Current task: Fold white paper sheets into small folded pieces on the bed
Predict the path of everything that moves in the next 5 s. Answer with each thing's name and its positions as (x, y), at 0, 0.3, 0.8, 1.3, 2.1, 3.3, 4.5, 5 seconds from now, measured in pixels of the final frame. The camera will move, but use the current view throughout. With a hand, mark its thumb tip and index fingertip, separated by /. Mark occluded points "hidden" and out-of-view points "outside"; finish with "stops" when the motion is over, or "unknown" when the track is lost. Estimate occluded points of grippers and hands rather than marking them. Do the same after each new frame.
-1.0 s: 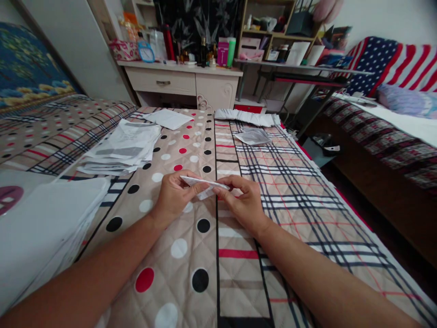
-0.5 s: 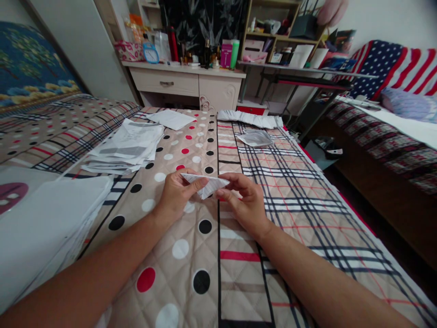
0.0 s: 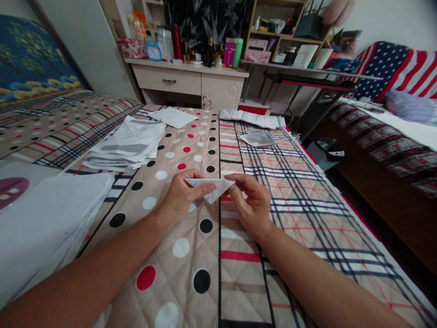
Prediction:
small folded white paper: (212, 188) (213, 189) (212, 186) (213, 190) (214, 191) (220, 179) (226, 205) (210, 196)
left hand: (217, 186)/(206, 183) (218, 186)/(210, 184) (215, 183)/(210, 182) (216, 185)/(211, 184) (219, 188)/(211, 186) (222, 187)/(216, 193) (223, 195)/(212, 209) (216, 177)/(209, 193)
right hand: (230, 186)/(225, 179) (231, 185)/(227, 185) (224, 189)/(226, 179) (226, 186)/(225, 183) (229, 183)/(225, 191) (229, 182)/(239, 204) (226, 179)/(238, 200) (216, 186)/(225, 200)

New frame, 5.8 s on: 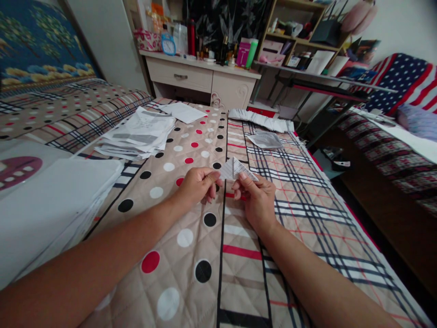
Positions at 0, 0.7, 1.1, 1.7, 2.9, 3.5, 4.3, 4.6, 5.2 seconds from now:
small folded white paper: (235, 170) (230, 167) (230, 169) (227, 189) (227, 181) (227, 181) (232, 188) (231, 184) (220, 178)
left hand: (224, 171)/(221, 186) (221, 173)/(221, 180) (220, 167)/(226, 166) (231, 185)/(226, 183) (224, 174)/(219, 178) (223, 174)/(218, 177) (222, 194)/(235, 188) (229, 199)/(227, 186) (230, 186)/(219, 168)
right hand: (240, 173)/(236, 186) (247, 172)/(239, 171) (244, 173)/(237, 170) (236, 173)/(242, 187) (234, 177)/(229, 176) (233, 178)/(227, 175) (227, 189)/(225, 181) (226, 188)/(227, 185) (224, 182)/(221, 192)

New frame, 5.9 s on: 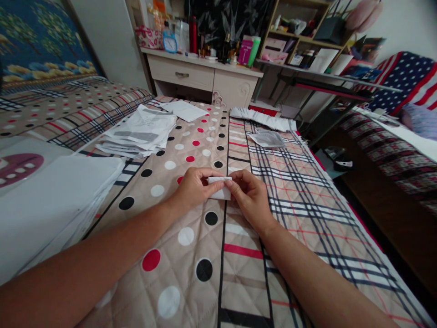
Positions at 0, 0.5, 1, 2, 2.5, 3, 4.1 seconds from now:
small folded white paper: (220, 189) (221, 183) (222, 175) (214, 183) (224, 170) (220, 174) (228, 177)
left hand: (226, 183)/(227, 180) (226, 178)/(225, 170) (218, 172)/(216, 176) (217, 164)/(215, 174) (224, 170)/(221, 177) (227, 171)/(218, 183) (223, 175)/(229, 173)
right hand: (227, 180)/(228, 183) (234, 177)/(233, 185) (232, 175)/(233, 184) (219, 190)/(227, 203) (222, 183)/(227, 196) (221, 185)/(228, 203) (232, 177)/(230, 170)

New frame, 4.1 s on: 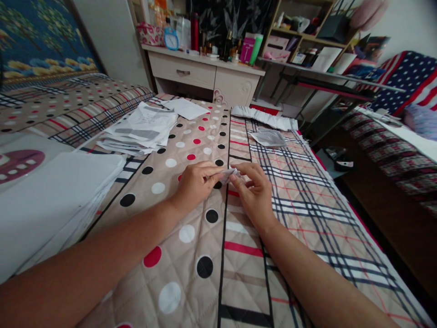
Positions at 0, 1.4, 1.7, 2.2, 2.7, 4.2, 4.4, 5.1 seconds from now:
left hand: (224, 173)/(230, 171) (223, 178)/(225, 177) (223, 179)/(226, 178) (219, 175)/(221, 175) (222, 176)/(223, 178) (221, 186)/(218, 184) (215, 179)/(214, 181) (216, 180)/(219, 183)
right hand: (233, 175)/(231, 168) (231, 181)/(230, 181) (232, 183)/(229, 183) (234, 180)/(233, 179) (235, 182)/(234, 182) (227, 184)/(232, 167) (241, 180)/(235, 175) (239, 189)/(232, 173)

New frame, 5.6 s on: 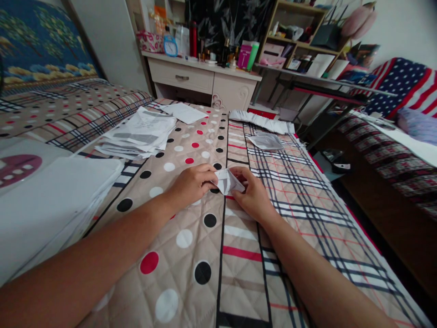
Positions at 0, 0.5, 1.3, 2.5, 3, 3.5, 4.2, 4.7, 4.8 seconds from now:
small folded white paper: (228, 182) (227, 182) (232, 184) (225, 177) (224, 182) (219, 185) (223, 177) stops
left hand: (216, 185)/(217, 186) (216, 194)/(217, 190) (220, 191)/(222, 191) (216, 185)/(217, 186) (218, 188)/(214, 184) (220, 194)/(219, 183) (224, 193)/(221, 157) (219, 177)/(219, 166) (220, 177)/(222, 168)
right hand: (237, 191)/(230, 172) (234, 191)/(232, 174) (240, 185)/(237, 175) (234, 184)/(234, 184) (228, 189)/(234, 191) (223, 195)/(224, 187) (230, 187)/(223, 186) stops

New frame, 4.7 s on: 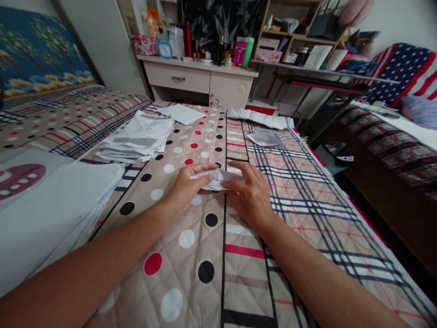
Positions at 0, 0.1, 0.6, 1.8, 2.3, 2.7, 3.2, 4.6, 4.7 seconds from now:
small folded white paper: (218, 180) (220, 178) (220, 185) (222, 176) (231, 183) (227, 176) (223, 179) (226, 183) (226, 183)
left hand: (218, 176)/(219, 165) (219, 176)/(221, 168) (224, 195)/(225, 180) (222, 173)/(216, 163) (224, 184)/(224, 176) (221, 176)/(216, 168) (222, 180)/(220, 174) (227, 183)/(223, 183) (227, 184)/(222, 183)
right hand: (227, 187)/(223, 187) (228, 185)/(225, 185) (227, 187)/(230, 189) (227, 179)/(233, 178) (234, 177)/(235, 178) (229, 180)/(235, 172) (230, 182)/(235, 179) (231, 180)/(237, 182) (231, 181)/(237, 182)

